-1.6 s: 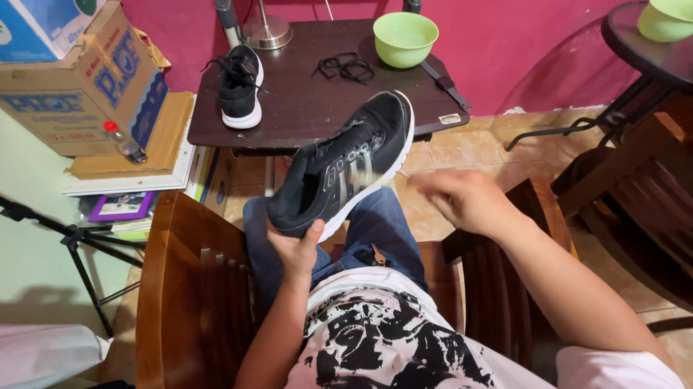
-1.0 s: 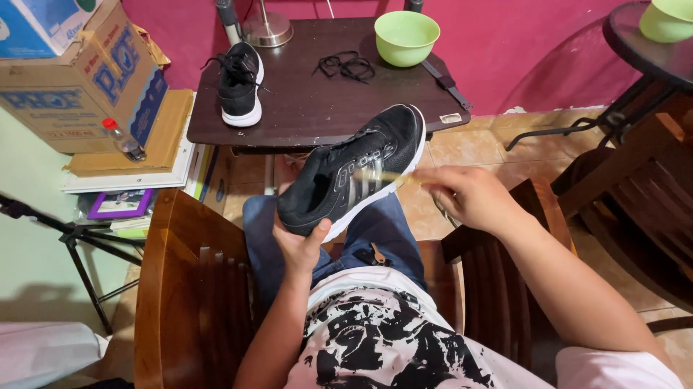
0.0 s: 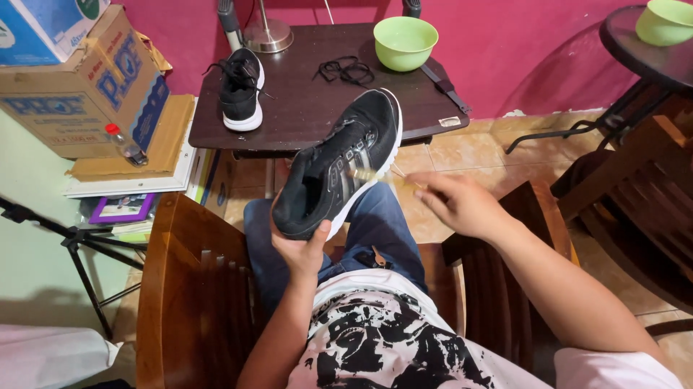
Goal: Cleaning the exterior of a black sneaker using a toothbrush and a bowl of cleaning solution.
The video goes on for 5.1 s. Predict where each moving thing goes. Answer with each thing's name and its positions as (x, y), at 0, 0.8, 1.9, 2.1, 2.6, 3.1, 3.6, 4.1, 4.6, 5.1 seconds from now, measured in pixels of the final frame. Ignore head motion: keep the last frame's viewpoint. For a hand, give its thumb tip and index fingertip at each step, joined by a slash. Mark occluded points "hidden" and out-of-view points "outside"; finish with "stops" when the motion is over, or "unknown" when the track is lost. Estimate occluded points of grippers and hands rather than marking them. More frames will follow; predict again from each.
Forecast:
black sneaker without laces: (339, 164) (334, 163) (329, 162) (331, 164) (343, 166) (345, 168) (342, 166) (341, 166) (345, 168) (324, 154)
yellow toothbrush: (390, 179) (378, 187) (406, 152) (395, 171) (410, 156) (409, 152) (398, 159) (394, 170) (405, 158) (378, 182)
left hand: (334, 218)/(286, 194) (315, 204)/(289, 187) (301, 210)/(291, 196) (302, 210)/(293, 197) (302, 209)/(310, 197) (300, 208)/(313, 198) (300, 207)/(314, 199) (295, 210)/(321, 200) (301, 211)/(310, 197) (310, 208)/(288, 191)
right hand: (422, 193)/(406, 177) (413, 192)/(400, 184) (438, 177)/(423, 161) (430, 179)/(417, 169) (431, 169)/(424, 154) (427, 173)/(423, 156) (417, 177)/(410, 166) (418, 176)/(409, 167) (432, 170)/(424, 160) (412, 187)/(405, 185)

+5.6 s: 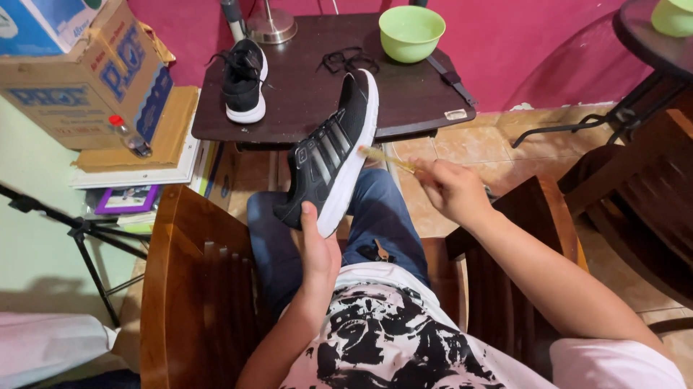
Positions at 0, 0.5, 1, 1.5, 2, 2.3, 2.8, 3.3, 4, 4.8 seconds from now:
black sneaker without laces: (334, 155) (332, 152) (333, 152) (347, 156) (353, 159) (357, 160) (353, 159) (352, 159) (338, 157) (336, 159)
yellow toothbrush: (393, 161) (397, 151) (389, 162) (394, 161) (383, 179) (384, 170) (377, 186) (375, 185) (390, 170) (407, 159)
left hand: (304, 198)/(304, 187) (315, 204)/(300, 190) (333, 212)/(297, 193) (346, 226)/(293, 198) (349, 229)/(290, 195) (350, 229)/(293, 194) (348, 222)/(296, 194) (347, 223)/(300, 195) (328, 212)/(294, 195) (316, 202)/(300, 186)
right hand: (419, 177)/(412, 172) (420, 179)/(410, 165) (419, 186)/(413, 181) (420, 185)/(411, 172) (417, 195)/(403, 185) (416, 193)/(403, 182) (409, 201)/(394, 189) (410, 199)/(397, 189) (419, 193)/(414, 184) (430, 175)/(421, 160)

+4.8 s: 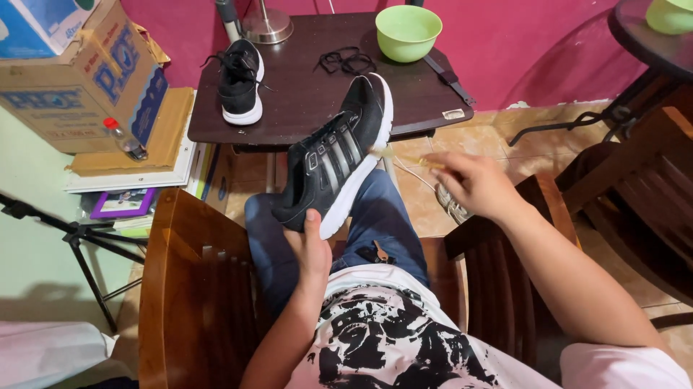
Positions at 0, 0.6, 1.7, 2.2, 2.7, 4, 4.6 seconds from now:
black sneaker without laces: (336, 158) (334, 155) (341, 156) (342, 155) (351, 160) (329, 151) (337, 159)
yellow toothbrush: (407, 158) (398, 171) (411, 146) (409, 153) (422, 152) (400, 170) (397, 173)
left hand: (316, 202)/(299, 186) (323, 209)/(291, 187) (298, 201)/(303, 186) (298, 203)/(311, 188) (298, 205)/(320, 189) (315, 226)/(262, 195) (337, 246)/(267, 199)
right hand: (431, 173)/(421, 158) (430, 180)/(419, 168) (436, 169)/(428, 157) (435, 169)/(427, 158) (439, 167)/(434, 153) (436, 175)/(428, 172) (430, 182)/(419, 170)

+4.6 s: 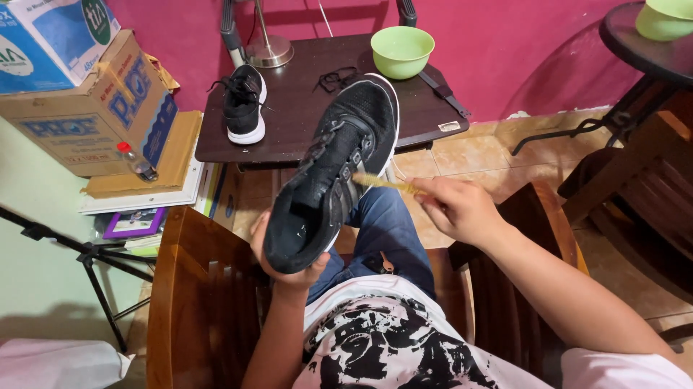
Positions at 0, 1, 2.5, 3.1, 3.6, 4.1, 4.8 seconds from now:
black sneaker without laces: (331, 173) (333, 173) (331, 176) (316, 187) (321, 187) (305, 182) (306, 169)
yellow toothbrush: (390, 185) (377, 190) (388, 182) (397, 179) (382, 175) (363, 139) (411, 33)
left hand: (333, 256)/(266, 213) (336, 247)/(274, 212) (308, 214)/(299, 205) (313, 214)/(288, 214) (326, 214)/(292, 207) (298, 209)/(283, 206) (293, 200)/(280, 196)
right hand: (422, 192)/(410, 180) (401, 205)/(386, 193) (410, 194)/(401, 182) (418, 188)/(410, 179) (403, 179)/(400, 172) (383, 156)/(378, 146) (427, 43)/(425, 40)

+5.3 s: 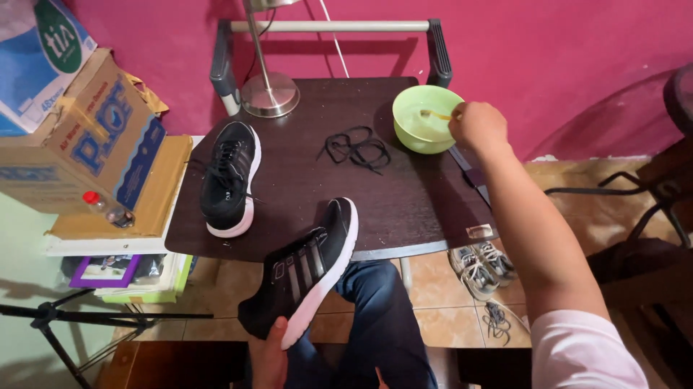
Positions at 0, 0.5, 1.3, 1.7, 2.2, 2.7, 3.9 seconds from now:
black sneaker without laces: (303, 272) (303, 265) (301, 268) (305, 273) (302, 291) (301, 300) (295, 303)
yellow toothbrush: (440, 116) (459, 113) (435, 137) (446, 151) (387, 222) (362, 314) (329, 343)
left hand: (281, 320)/(268, 303) (288, 314)/(280, 297) (284, 318)/(279, 296) (297, 316)/(278, 295) (287, 333)/(272, 312) (274, 341)/(262, 321) (257, 352)/(265, 324)
right hand: (458, 120)/(456, 119) (472, 147)/(473, 129) (440, 169)/(444, 155) (454, 167)/(458, 156) (411, 255)/(403, 241) (386, 341)/(380, 322) (370, 358)/(344, 343)

